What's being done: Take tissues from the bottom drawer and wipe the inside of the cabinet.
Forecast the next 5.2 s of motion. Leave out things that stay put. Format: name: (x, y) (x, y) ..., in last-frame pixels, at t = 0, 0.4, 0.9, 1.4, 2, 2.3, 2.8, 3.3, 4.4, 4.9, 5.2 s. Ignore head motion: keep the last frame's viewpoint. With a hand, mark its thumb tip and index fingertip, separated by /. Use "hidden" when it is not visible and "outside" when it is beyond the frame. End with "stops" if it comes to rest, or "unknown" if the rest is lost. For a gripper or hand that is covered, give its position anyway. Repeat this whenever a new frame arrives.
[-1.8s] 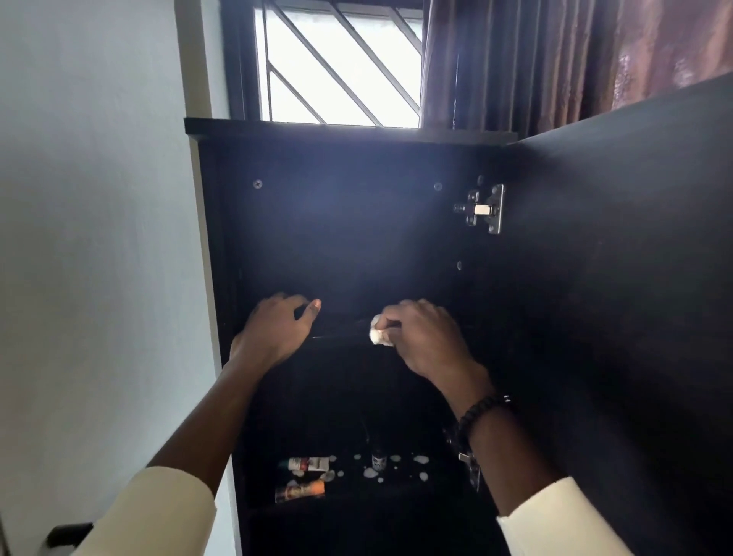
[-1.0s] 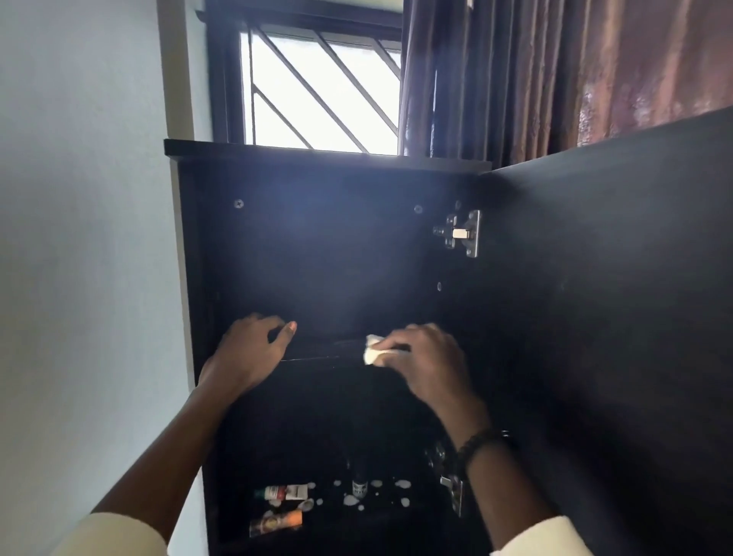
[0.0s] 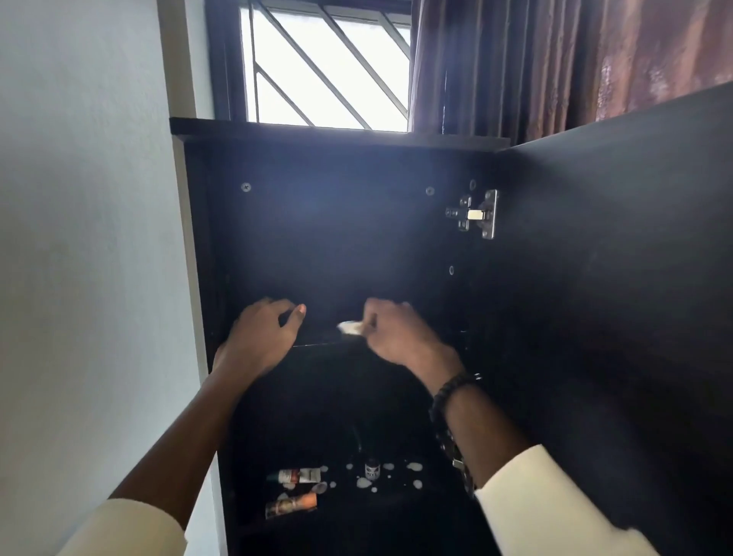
crumpled white tissue: (350, 328) (392, 324) (369, 331) (341, 339) (277, 351) (316, 346) (317, 345) (447, 315) (313, 331) (320, 328) (315, 335)
left hand: (300, 305)/(298, 314) (302, 303)/(299, 310) (285, 297)/(288, 310) (291, 299)/(292, 315) (271, 281)/(291, 298) (270, 282)/(291, 302) (293, 298)/(299, 313) (288, 296)/(295, 310) (245, 315)/(237, 298) (228, 310)/(213, 292) (228, 314)/(212, 294)
right hand: (372, 327)/(368, 329) (419, 316)/(398, 317) (303, 325)/(293, 331) (348, 341)/(348, 349) (281, 350)/(274, 347) (323, 350)/(313, 341) (324, 351)/(313, 340) (414, 309)/(419, 323) (294, 350)/(292, 335) (307, 349)/(297, 336) (320, 337)/(317, 332)

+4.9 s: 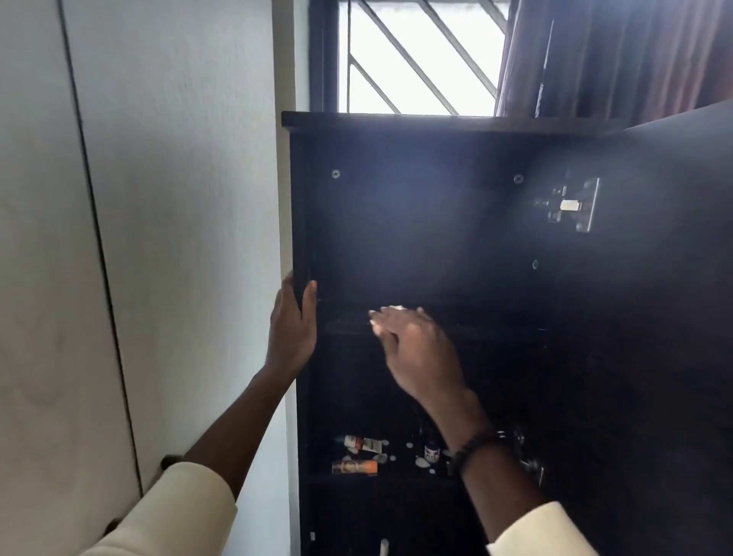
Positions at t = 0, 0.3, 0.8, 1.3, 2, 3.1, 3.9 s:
crumpled white tissue: (394, 310) (389, 316) (402, 331) (418, 326) (481, 327) hidden hidden
right hand: (380, 328)/(372, 315) (394, 318)/(391, 313) (405, 331)/(397, 313) (425, 335)/(408, 315) (503, 336)/(490, 337) (506, 335)/(493, 325) (341, 277)/(341, 270)

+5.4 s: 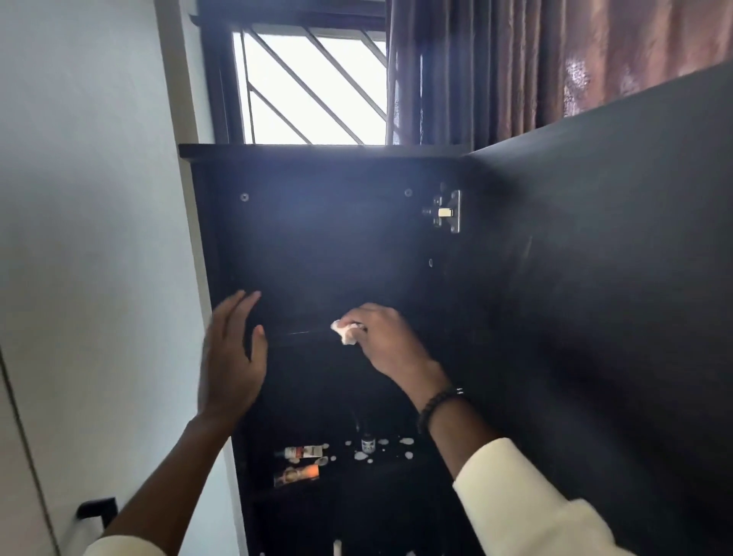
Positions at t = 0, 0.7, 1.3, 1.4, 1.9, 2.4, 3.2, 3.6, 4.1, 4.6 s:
crumpled white tissue: (346, 331) (326, 335) (391, 326) (401, 326) (379, 327) (400, 325) (346, 320) (361, 305) (293, 327) (337, 323)
left hand: (261, 325)/(253, 295) (235, 335)/(227, 302) (266, 334)/(265, 305) (265, 334)/(264, 307) (309, 324)/(313, 299) (315, 297)/(315, 277) (306, 290)/(306, 282) (283, 283)/(288, 278) (270, 282)/(282, 277) (271, 284)/(283, 280)
right hand: (358, 336)/(341, 330) (332, 332)/(320, 327) (390, 331)/(381, 318) (402, 330)/(389, 317) (379, 331)/(370, 319) (416, 327)/(393, 315) (357, 317)/(344, 317) (371, 305)/(363, 304) (296, 326)/(290, 327) (341, 319)/(333, 321)

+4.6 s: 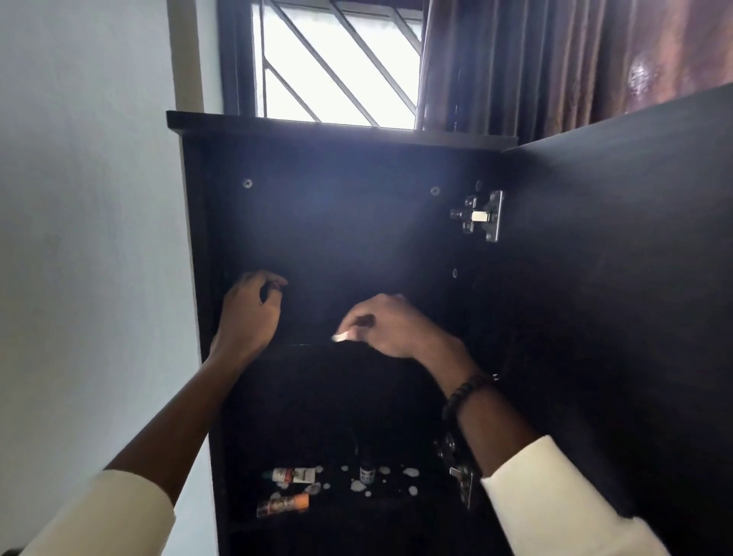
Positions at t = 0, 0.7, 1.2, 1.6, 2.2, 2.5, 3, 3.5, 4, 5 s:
crumpled white tissue: (342, 336) (366, 326) (316, 318) (377, 319) (393, 328) (393, 330) (397, 335) (282, 340) (382, 316) (411, 334)
left hand: (271, 285)/(284, 281) (276, 289)/(288, 285) (276, 288)/(287, 284) (279, 292)/(290, 287) (282, 293)/(290, 287) (284, 294)/(292, 289) (283, 293)/(291, 290) (277, 285)/(288, 285) (282, 284)/(290, 286) (305, 306)/(309, 306)
right hand: (348, 331)/(339, 334) (383, 322)/(369, 323) (327, 315)/(320, 320) (389, 315)/(382, 316) (394, 325)/(389, 325) (397, 328)/(391, 327) (411, 334)/(395, 335) (294, 334)/(280, 339) (390, 316)/(377, 318) (436, 330)/(410, 328)

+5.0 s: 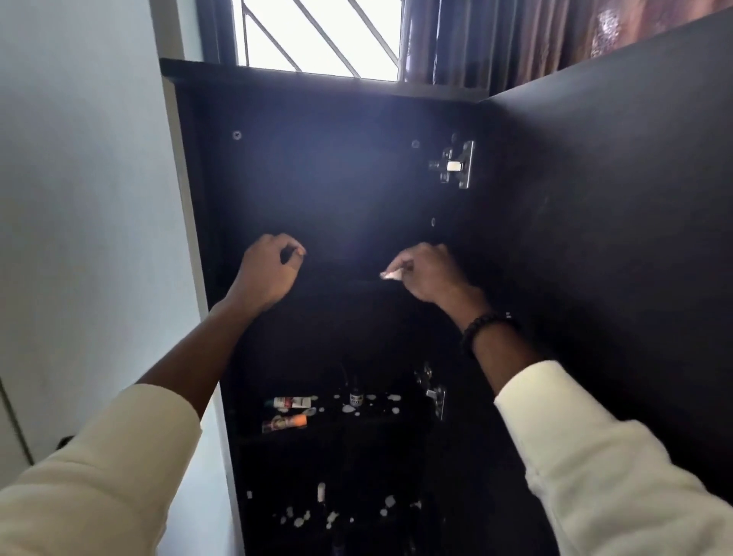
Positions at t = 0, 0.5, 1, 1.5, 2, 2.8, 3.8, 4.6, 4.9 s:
crumpled white tissue: (393, 274) (363, 279) (356, 275) (354, 275) (349, 336) (322, 415) (308, 267) (298, 367) (271, 409)
left hand: (297, 251)/(300, 251) (257, 278)/(261, 276) (282, 288)/(282, 277) (287, 294)/(284, 279) (288, 309)/(294, 295) (339, 425)/(330, 407) (296, 289)/(291, 263) (313, 364)/(313, 353) (269, 395)/(282, 392)
right hand: (415, 270)/(391, 269) (373, 273)/(360, 270) (368, 276)/(352, 274) (362, 274)/(350, 273) (354, 341)/(346, 329) (330, 420)/(336, 404) (315, 271)/(318, 265) (351, 357)/(357, 347) (345, 405)/(355, 382)

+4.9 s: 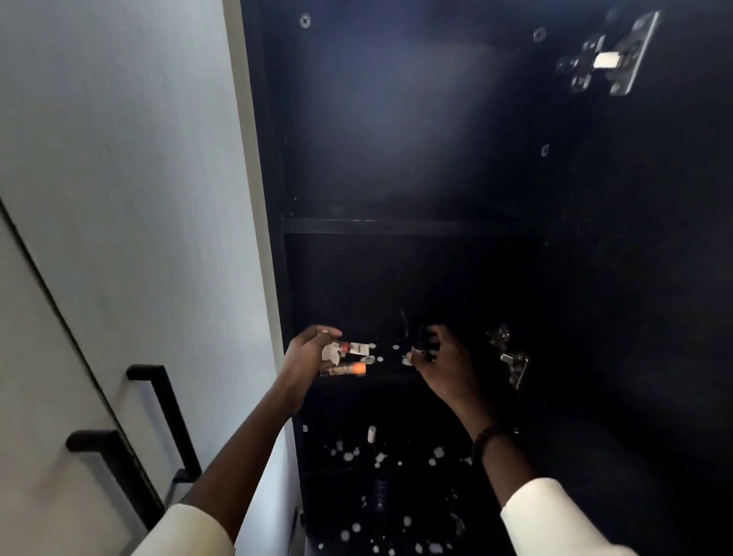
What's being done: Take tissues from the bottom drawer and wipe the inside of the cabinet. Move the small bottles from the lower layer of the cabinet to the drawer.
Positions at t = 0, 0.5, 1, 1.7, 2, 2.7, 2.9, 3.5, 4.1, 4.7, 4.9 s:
crumpled white tissue: (331, 353) (331, 348) (342, 442) outside outside (322, 498) (340, 455) (299, 379) (303, 371) (403, 441) outside
slim bottle with orange cap: (345, 369) (341, 413) outside outside (336, 544) (352, 473) (369, 433) (320, 361) (321, 351) (457, 453) outside
small dark bottle with black cap: (419, 349) (412, 341) (370, 398) outside outside (331, 472) (351, 430) (301, 358) (307, 349) (417, 418) (517, 555)
white tube with green cap: (348, 347) (348, 347) (348, 347) (348, 347) (348, 347) (348, 347) (348, 347) (338, 346) (342, 347) (461, 420) outside
left hand: (330, 339)/(343, 338) (355, 353)/(348, 343) (371, 452)/(363, 419) outside outside (347, 485)/(344, 467) (371, 443)/(368, 430) (324, 364)/(318, 365) (331, 357)/(317, 357) (443, 431)/(430, 439) outside/(519, 551)
right hand: (407, 357)/(419, 335) (404, 344)/(415, 337) (363, 409)/(371, 397) outside outside (348, 481)/(351, 458) (365, 440)/(363, 419) (339, 342)/(331, 335) (340, 346)/(338, 346) (458, 420)/(462, 411) (551, 552)/(556, 551)

